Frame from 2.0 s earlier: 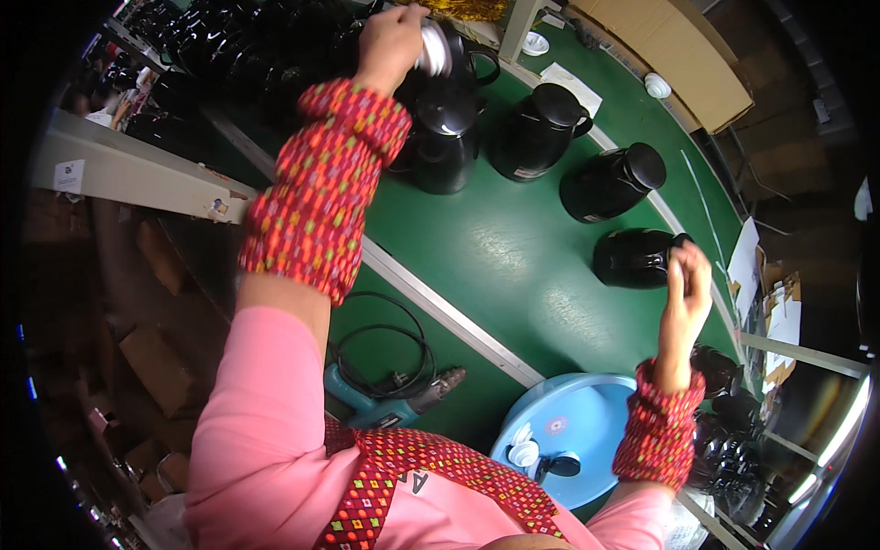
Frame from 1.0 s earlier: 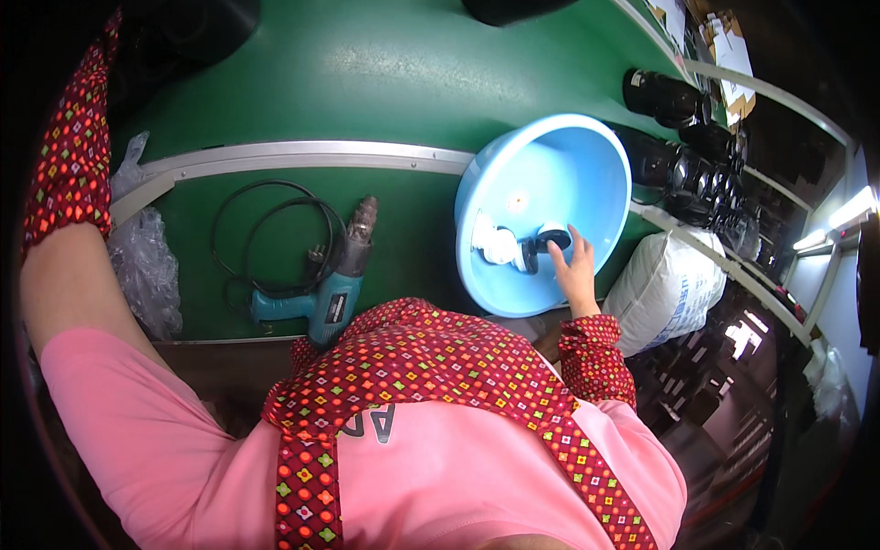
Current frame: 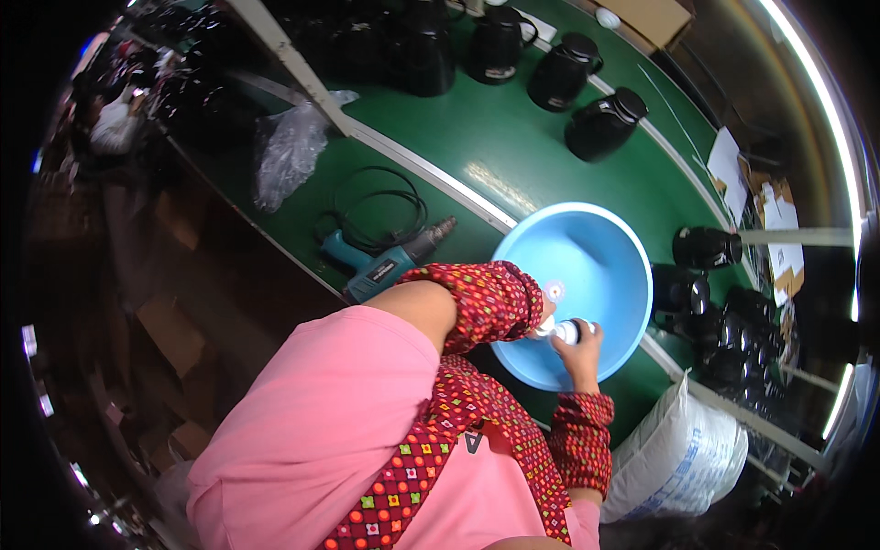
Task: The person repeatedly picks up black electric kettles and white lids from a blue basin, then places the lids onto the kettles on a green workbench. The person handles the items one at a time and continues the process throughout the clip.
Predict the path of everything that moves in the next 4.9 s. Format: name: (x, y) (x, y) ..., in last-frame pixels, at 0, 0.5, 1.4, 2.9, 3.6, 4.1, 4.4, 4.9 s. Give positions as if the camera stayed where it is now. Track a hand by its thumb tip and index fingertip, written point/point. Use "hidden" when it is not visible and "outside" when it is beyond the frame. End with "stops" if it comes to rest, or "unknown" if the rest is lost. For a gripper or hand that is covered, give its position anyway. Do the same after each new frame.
pair of black and white lids: (572, 331) (489, 150) outside hidden hidden hidden hidden hidden
pair of black and white lids: (543, 326) (393, 270) (275, 17) hidden hidden hidden hidden hidden
black and white kettle lid: (630, 103) (630, 103) hidden hidden (653, 125) (644, 122) (632, 113) (641, 122)
left hand: (536, 340)/(541, 312) (388, 282)/(429, 260) (266, 26)/(268, 18) outside (424, 158)/(434, 136) (609, 157)/(607, 130) (614, 145)/(609, 135) (612, 147)/(605, 137)
right hand: (554, 339)/(574, 323) (497, 195)/(523, 147) (354, 19)/outside outside (657, 120)/(688, 131) (644, 135)/(660, 120) (652, 146)/(637, 108) (646, 125)/(672, 118)

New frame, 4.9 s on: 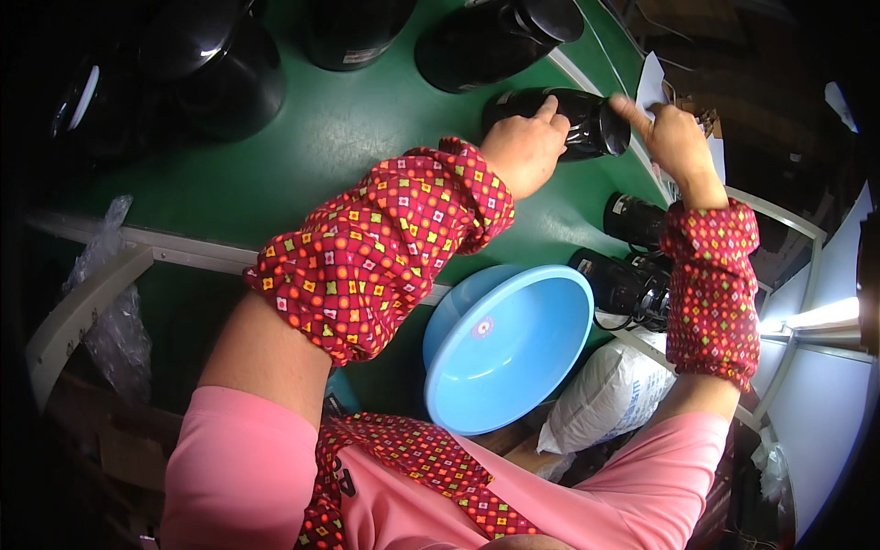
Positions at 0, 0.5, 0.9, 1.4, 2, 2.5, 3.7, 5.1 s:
black and white kettle lid: (553, 16) (553, 16) (561, 20) (560, 26) (558, 31) (554, 35) hidden hidden
black and white kettle lid: (190, 33) (190, 33) (190, 33) (190, 33) (190, 33) (190, 33) (190, 33) (237, 35)
left hand: (558, 147)/(547, 130) (560, 156)/(549, 136) (520, 79)/(477, 10) (528, 72)/(505, 1) (527, 75)/(504, 4) (523, 79)/(503, 8) (427, 38)/outside (278, 85)/(224, 37)
right hand: (611, 118)/(638, 96) (585, 124)/(623, 114) (529, 7)/(581, 0) (562, 48)/outside (548, 55)/outside (534, 43)/(563, 18) outside (246, 15)/outside

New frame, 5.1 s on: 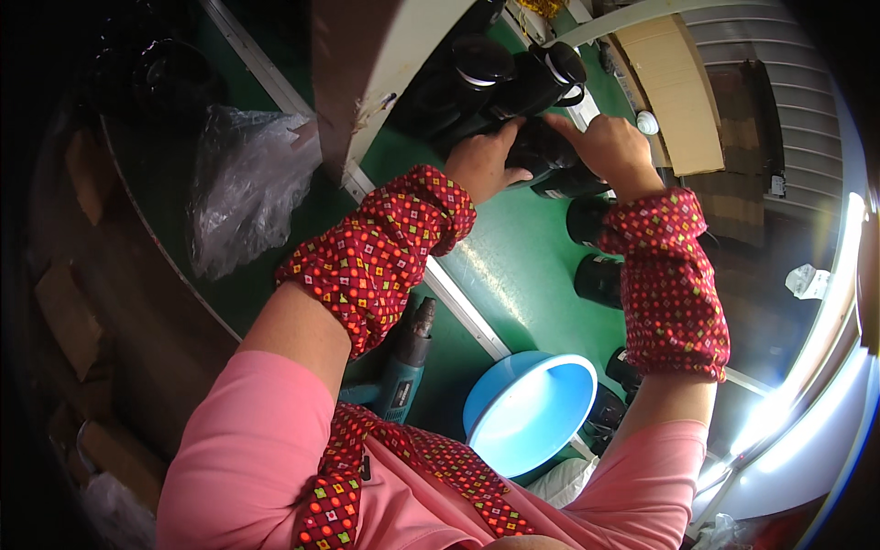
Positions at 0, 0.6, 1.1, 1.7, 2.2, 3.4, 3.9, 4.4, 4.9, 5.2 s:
black and white kettle lid: (550, 142) (557, 147) (561, 146) (568, 156) (574, 164) stops
black and white kettle lid: (481, 59) (481, 59) (491, 66) (504, 74) (498, 76) (482, 69) (491, 65) stops
left hand: (526, 175)/(519, 117) (529, 180)/(521, 125) (522, 189)/(507, 120) (427, 93)/(423, 46) (463, 121)/(462, 65) (456, 120)/(454, 68) (425, 53)/(399, 10) (425, 51)/(401, 10) (419, 59)/(399, 10) (414, 63)/(395, 10)
right hand: (551, 129)/(589, 137) (565, 174)/(558, 118) (529, 109)/(579, 104) (524, 105)/(493, 52) (501, 89)/(513, 35) (466, 77)/(520, 58) (425, 24)/outside (439, 13)/outside (429, 35)/outside (397, 11)/(468, 15)

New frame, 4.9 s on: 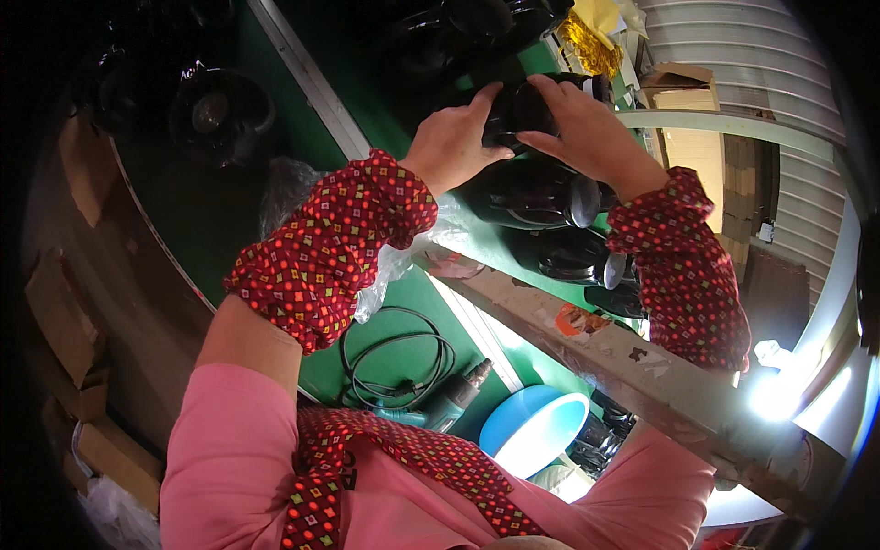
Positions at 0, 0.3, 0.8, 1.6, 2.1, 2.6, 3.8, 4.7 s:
black and white kettle lid: hidden hidden hidden (631, 189) (631, 189) hidden (638, 213) (637, 219)
left hand: (506, 151)/(495, 87) (500, 153)/(490, 85) (558, 163)/(570, 127) (557, 154)/(548, 146) (557, 154)/(549, 146) (550, 161)/(548, 142) (583, 223)/(598, 192) (579, 221)/(593, 199)
right hand: (526, 135)/(531, 79) (498, 95)/(558, 107) (580, 83)/(598, 95) (593, 103)/(619, 110) (596, 127)/(593, 75) (603, 98)/(632, 121) (608, 188)/(618, 165) (602, 194)/(618, 184)

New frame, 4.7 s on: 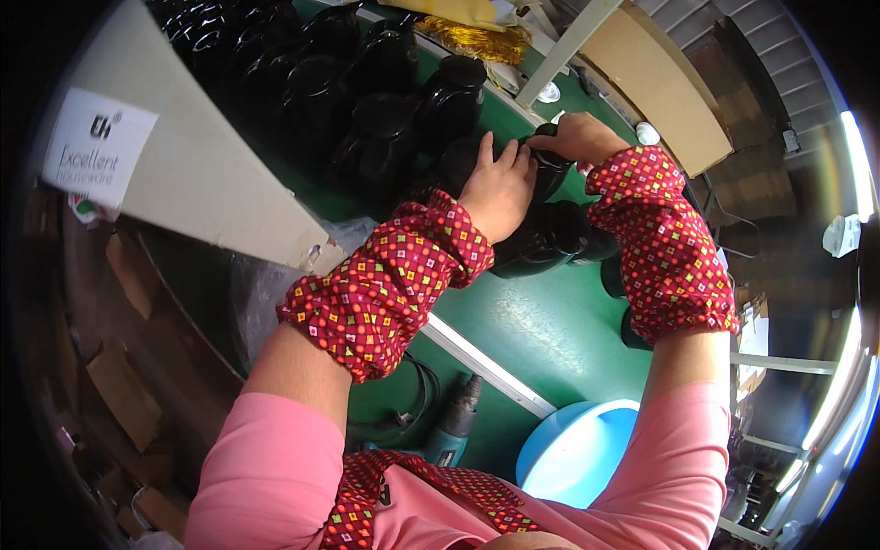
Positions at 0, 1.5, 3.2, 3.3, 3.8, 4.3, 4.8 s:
blue plastic basin: (577, 454) (577, 454) (576, 436) (574, 438) outside outside outside
left hand: (520, 190)/(527, 161) (517, 193)/(531, 162) (371, 384)/(392, 364) (375, 392)/(395, 374) outside outside outside
right hand: (533, 151)/(561, 138) (563, 165)/(574, 124) (532, 486)/(527, 476) (529, 485)/(528, 475) outside outside outside

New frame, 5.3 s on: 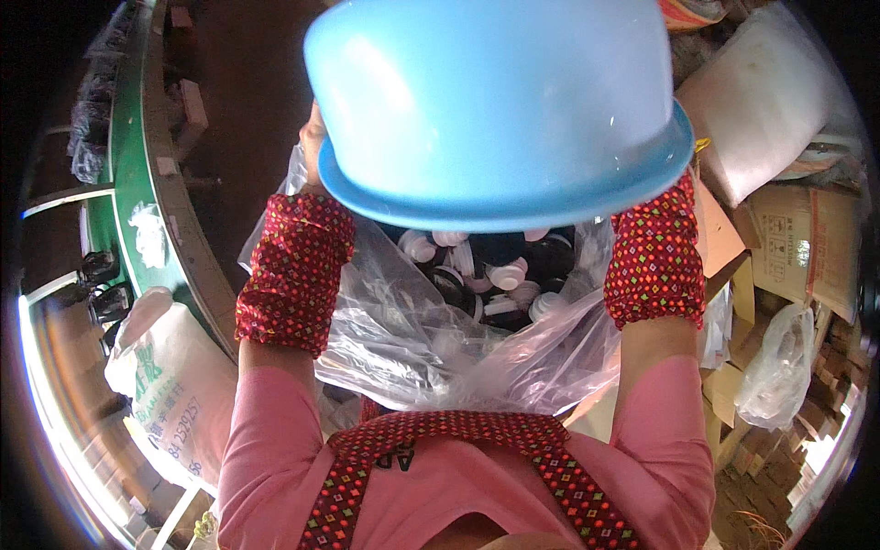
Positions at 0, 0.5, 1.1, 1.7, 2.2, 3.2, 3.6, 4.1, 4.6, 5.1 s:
blue plastic basin: (498, 117) (504, 171) (504, 198) (507, 225) (468, 235) (503, 182) (338, 272) (315, 472) hidden hidden
heap of black and white lids: hidden hidden hidden (500, 277) (478, 279) (502, 200) (351, 301) (311, 408) hidden hidden
left hand: (339, 101)/(345, 77) (358, 139)/(360, 128) (389, 200)/(394, 200) (401, 250)/(398, 238) (372, 289)/(372, 283) (317, 189)/(357, 222) (178, 437)/(223, 378) outside/(343, 533) unknown
right hand: (572, 103)/(589, 83) (598, 156)/(608, 143) (592, 201)/(599, 190) (597, 268)/(597, 252) (572, 259)/(568, 258) (665, 188)/(658, 169) (643, 91)/(601, 60) (324, 55)/(274, 89) unknown

